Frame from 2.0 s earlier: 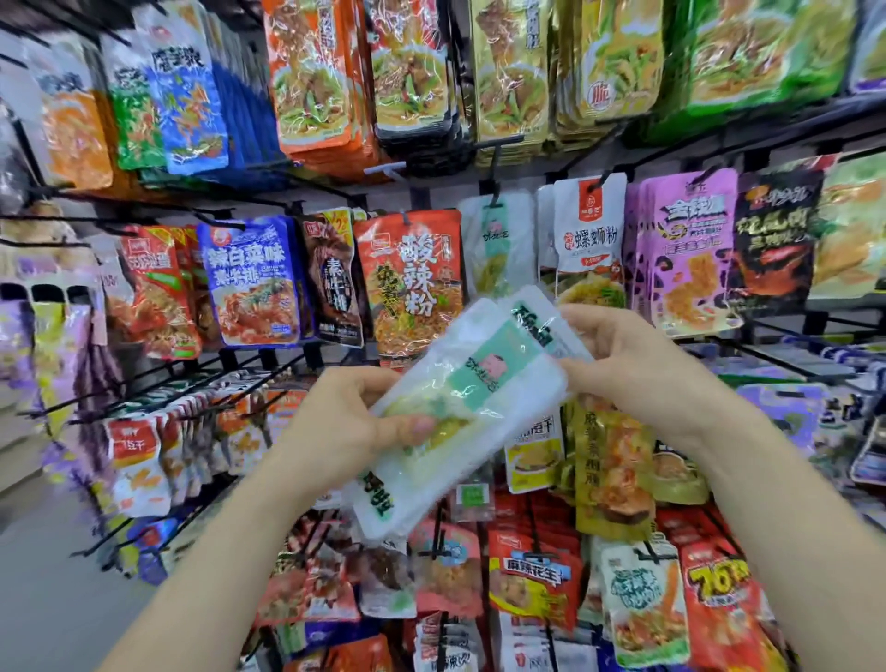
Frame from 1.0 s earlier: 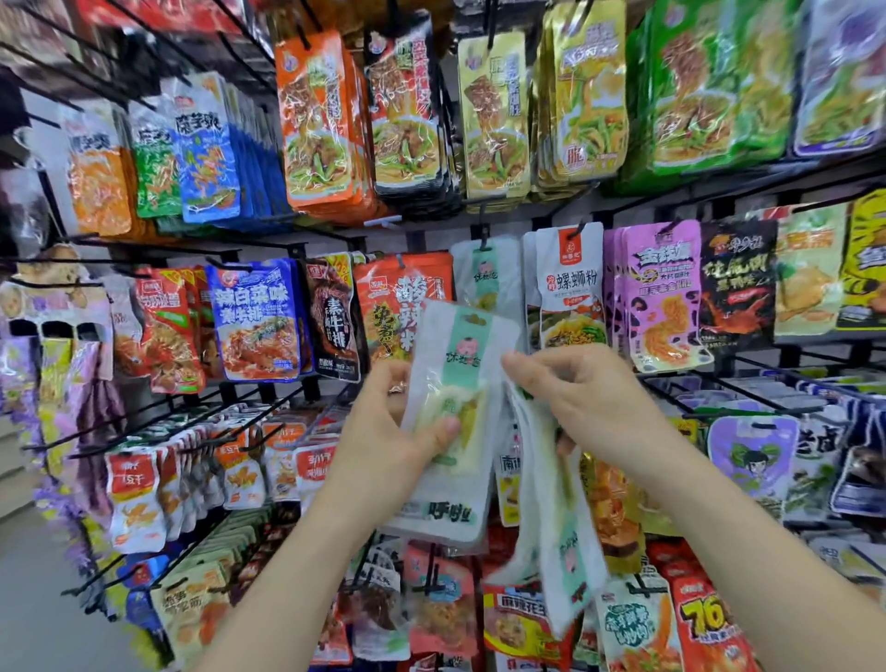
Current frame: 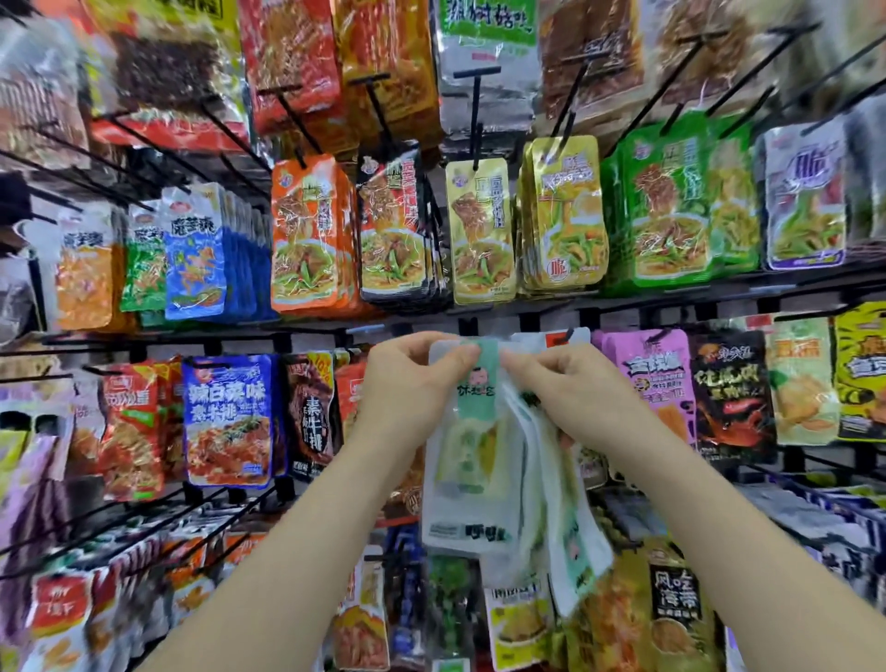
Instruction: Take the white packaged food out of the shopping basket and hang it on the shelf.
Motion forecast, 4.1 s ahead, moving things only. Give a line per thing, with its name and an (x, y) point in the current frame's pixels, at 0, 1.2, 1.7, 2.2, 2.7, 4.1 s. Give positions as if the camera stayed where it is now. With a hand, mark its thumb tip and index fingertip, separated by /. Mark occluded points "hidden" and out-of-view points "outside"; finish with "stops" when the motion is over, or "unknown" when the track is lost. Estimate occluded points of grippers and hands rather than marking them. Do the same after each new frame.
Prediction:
white snack packet with green label: (473, 446) (475, 429) (475, 421) (478, 418) (474, 402) (474, 402)
white snack packet with green label: (565, 506) (561, 473) (578, 512) (572, 501) (531, 511) (505, 566)
white snack packet with green label: (532, 499) (532, 487) (536, 526) (539, 526) (475, 539) (486, 608)
left hand: (477, 346)/(474, 351) (472, 382)/(463, 330) (459, 431)/(465, 371) (464, 401)/(477, 365) (540, 448)/(487, 412) (420, 476)/(405, 476)
right hand: (500, 348)/(547, 406) (491, 348)/(523, 388) (475, 382)/(482, 355) (486, 390)/(492, 362) (515, 396)/(506, 407) (488, 500)/(510, 535)

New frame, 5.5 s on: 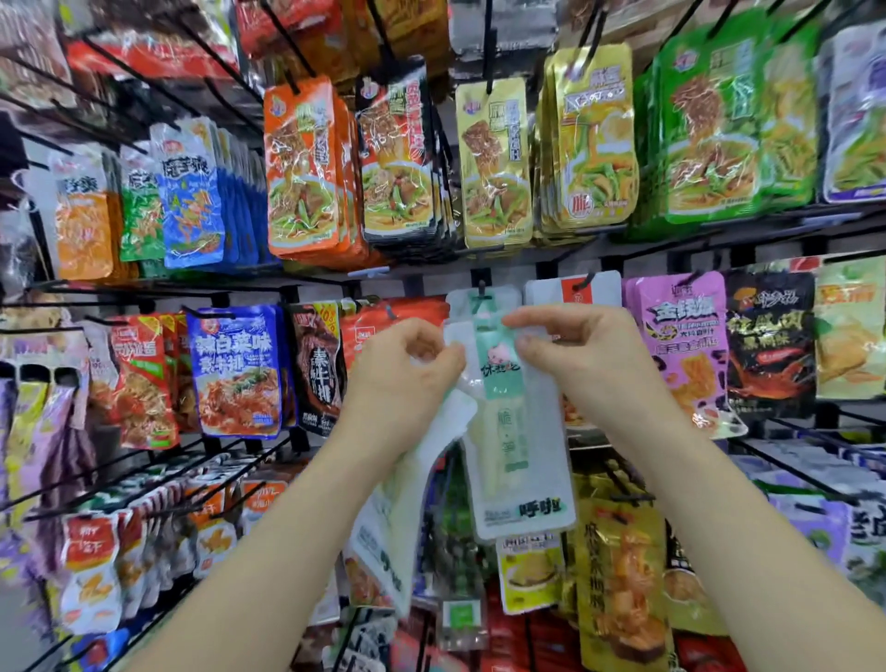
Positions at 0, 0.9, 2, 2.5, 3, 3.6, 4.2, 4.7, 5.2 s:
white snack packet with green label: (508, 427) (500, 383) (493, 370) (484, 365) (484, 365) hidden hidden hidden hidden
white snack packet with green label: (401, 492) (403, 452) (412, 473) (432, 462) (437, 508) (495, 444) (497, 401) (495, 403) (497, 386)
left hand: (458, 339)/(453, 355) (482, 324)/(480, 281) (490, 352)/(480, 303) (460, 302)/(462, 341) (430, 379)/(440, 382) (459, 345)/(468, 314) (465, 308)/(468, 274) (485, 391)/(472, 304) (489, 380)/(459, 307)
right hand: (516, 342)/(499, 324) (505, 302)/(493, 273) (498, 355)/(475, 306) (470, 355)/(449, 347) (452, 392)/(447, 357) (497, 370)/(487, 316) (496, 327)/(491, 278) (503, 347)/(495, 292) (498, 350)/(505, 289)

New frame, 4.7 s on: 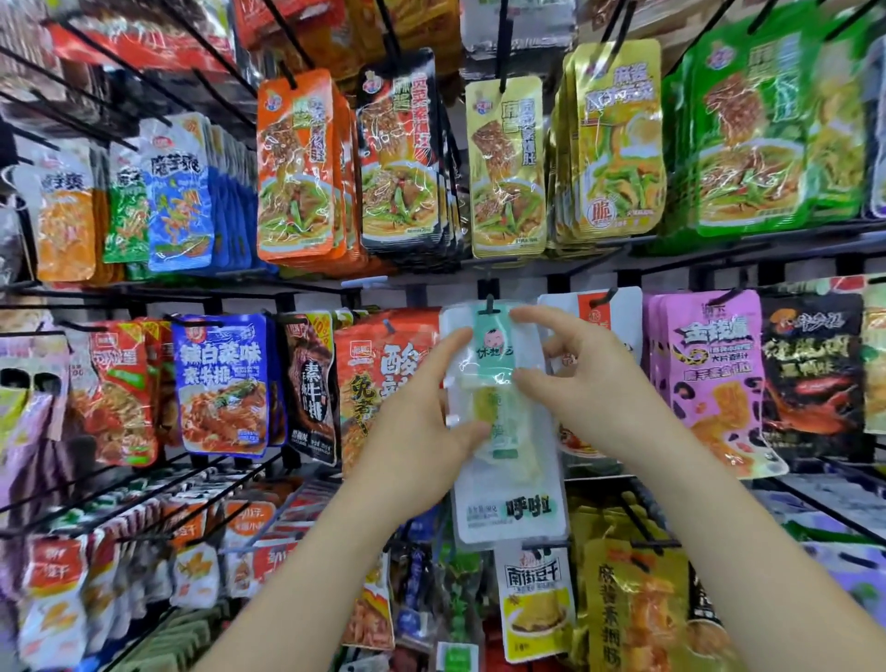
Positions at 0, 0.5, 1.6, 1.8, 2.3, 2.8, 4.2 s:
white snack packet with green label: (501, 427) (504, 406) (496, 389) (492, 389) (495, 404) stops
left hand: (492, 417)/(479, 319) (496, 403)/(465, 321) (452, 425)/(471, 415) (434, 460)/(449, 452) (384, 521)/(407, 517) outside outside
right hand: (512, 367)/(505, 307) (506, 369)/(515, 303) (500, 388)/(480, 346) (485, 410)/(481, 344) (511, 439)/(489, 422) outside outside

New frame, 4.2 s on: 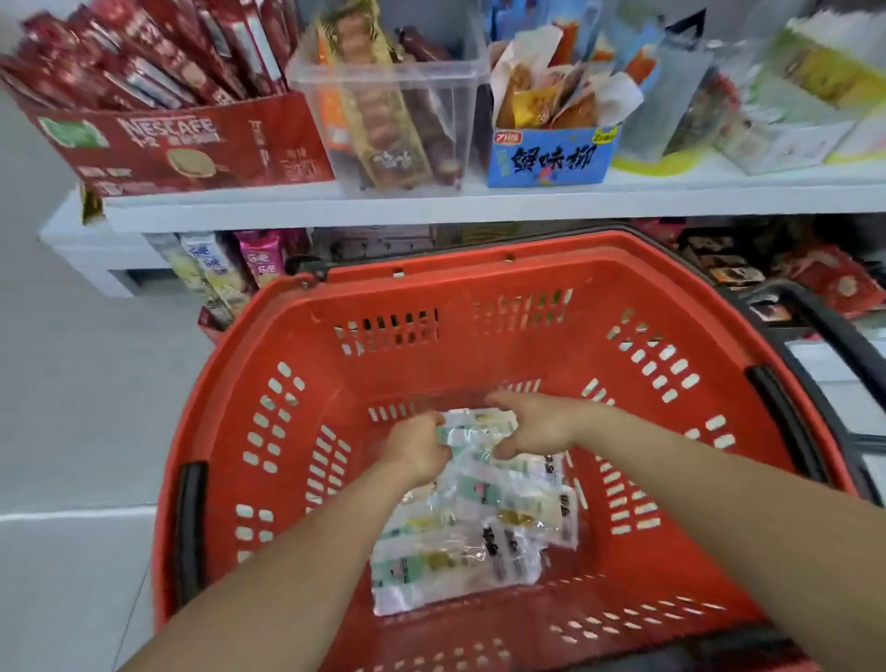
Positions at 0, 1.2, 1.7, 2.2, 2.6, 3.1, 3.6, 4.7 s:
white snack packet with green label: (478, 430) (497, 420) (512, 336) (770, 241) hidden hidden hidden hidden
white snack packet with green label: hidden hidden (469, 390) (594, 454) hidden hidden hidden hidden
left hand: (447, 446)/(443, 422) (464, 411)/(495, 404) (464, 294)/(455, 292) (511, 167)/(521, 154) unknown
right hand: (491, 450)/(485, 393) (510, 451)/(511, 409) (499, 379)/(496, 380) (720, 233)/(685, 266) unknown

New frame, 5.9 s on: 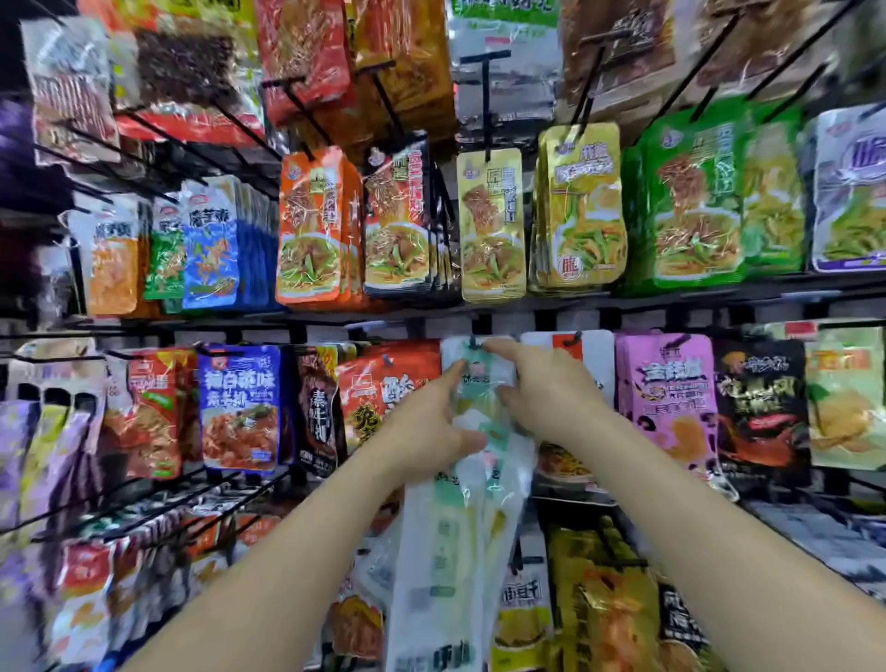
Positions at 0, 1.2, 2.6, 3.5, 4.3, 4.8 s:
white snack packet with green label: (487, 416) (473, 398) hidden hidden hidden hidden
white snack packet with green label: (496, 520) (462, 505) (481, 430) (487, 425) stops
white snack packet with green label: hidden hidden (350, 579) (388, 578) (467, 478) (462, 584)
white snack packet with green label: (440, 561) (428, 590) (401, 544) (435, 539) (438, 536) (427, 625)
left hand: (486, 436)/(465, 354) (435, 429)/(427, 426) (456, 413)/(469, 333) (448, 415)/(475, 346) (465, 411)/(467, 401) (406, 416)/(395, 417)
right hand: (497, 378)/(478, 332) (458, 441)/(446, 430) (489, 336)/(484, 344) (504, 371)/(494, 344) (486, 388)/(468, 394) (417, 512)/(435, 440)

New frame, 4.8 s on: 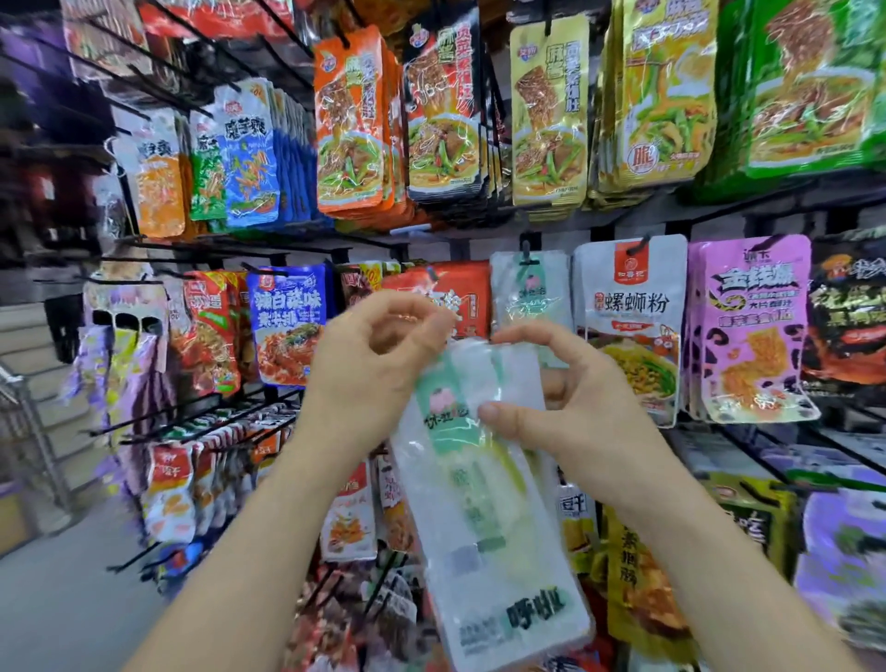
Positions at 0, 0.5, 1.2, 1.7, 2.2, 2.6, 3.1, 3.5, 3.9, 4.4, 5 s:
white snack packet with green label: (519, 478) (536, 521) (560, 462) (558, 389) (544, 341) (549, 345) (541, 347) (535, 343) (536, 340) (543, 338) (540, 272)
white snack packet with green label: (485, 513) (491, 560) (443, 507) (447, 456) (439, 395) (426, 420) (439, 423) (455, 414) (449, 437) (457, 407) (511, 421)
left hand: (460, 314)/(447, 317) (453, 412)/(405, 436) (415, 390)/(443, 385) (521, 295)/(489, 344) (516, 257)/(500, 279) (524, 287)/(517, 243) (537, 308)/(519, 250) (532, 321)/(527, 258) (527, 337)/(520, 280) (510, 268)/(472, 321) (494, 267)/(496, 269)
right hand: (472, 411)/(490, 341) (491, 457)/(503, 429) (583, 371)/(565, 367) (561, 278)/(545, 268) (537, 253)/(534, 226) (535, 261)/(528, 238) (546, 286)/(530, 242) (554, 297)/(546, 242) (549, 322)/(516, 273) (532, 341)/(503, 304) (528, 313)/(530, 318)

